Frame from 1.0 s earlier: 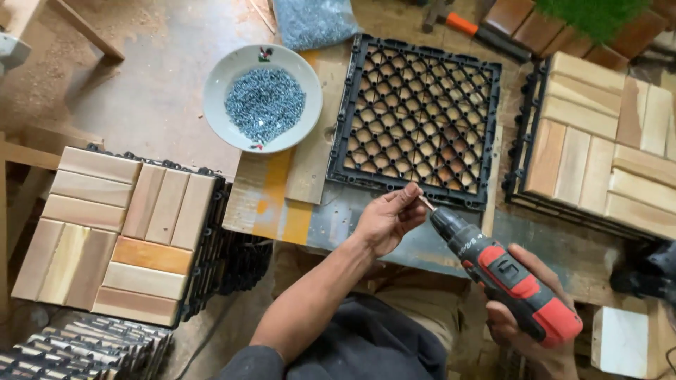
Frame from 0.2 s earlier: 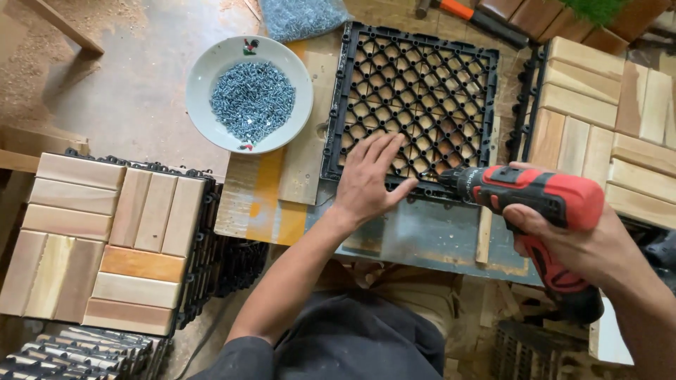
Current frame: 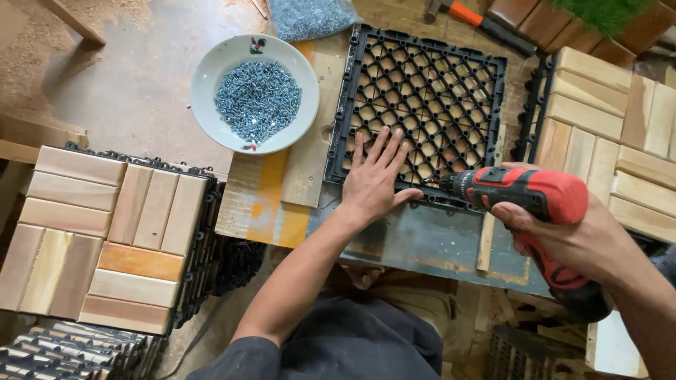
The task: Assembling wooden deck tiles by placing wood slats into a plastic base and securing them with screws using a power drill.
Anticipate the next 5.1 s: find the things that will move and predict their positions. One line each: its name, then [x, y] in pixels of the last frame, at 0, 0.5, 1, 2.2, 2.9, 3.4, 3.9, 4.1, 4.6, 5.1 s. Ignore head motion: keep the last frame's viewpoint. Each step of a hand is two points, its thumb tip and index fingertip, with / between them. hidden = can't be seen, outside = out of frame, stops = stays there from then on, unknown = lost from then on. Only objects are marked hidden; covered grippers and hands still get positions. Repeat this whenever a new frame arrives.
red and black cordless drill: [526, 196] [498, 178] [498, 189] [526, 309] [549, 302] [577, 198] [552, 152] [544, 150] [565, 202] [579, 258]
small silver screw: hidden hidden hidden [438, 212] [448, 213] [472, 181] hidden hidden hidden hidden
left hand: [424, 195]/[409, 141] [383, 151]/[382, 125] [264, 106]/[261, 106] [433, 198]/[440, 205] [442, 204]/[449, 217] [462, 209]/[449, 139] [460, 209]/[448, 136] [461, 209]/[447, 136] [391, 140]/[386, 115] [279, 114]/[270, 102]
right hand: [493, 206]/[485, 189] [464, 205]/[463, 167] [477, 223]/[457, 162] [488, 330]/[532, 273] [511, 331]/[547, 262] [539, 216]/[536, 190] [512, 181]/[511, 175] [503, 183]/[497, 165] [531, 227]/[527, 199] [552, 269]/[572, 221]

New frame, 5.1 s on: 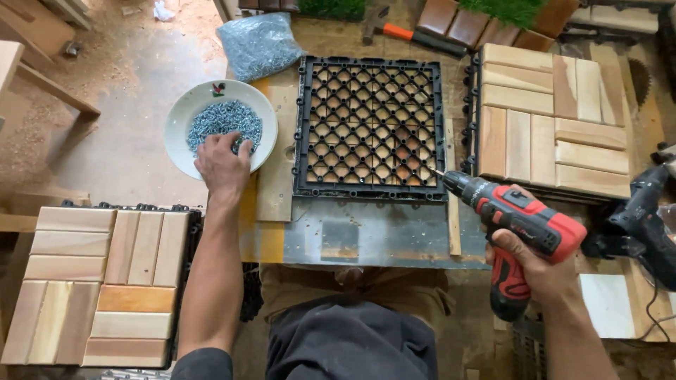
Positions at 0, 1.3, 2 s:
red and black cordless drill: [520, 220] [494, 256] [553, 200]
small silver screw: hidden [413, 185] [442, 162]
left hand: [248, 142]/[239, 133] [403, 174]/[413, 181] [419, 154]/[428, 168]
right hand: [496, 234]/[511, 189] [467, 288]/[498, 227] [525, 218]/[537, 214]

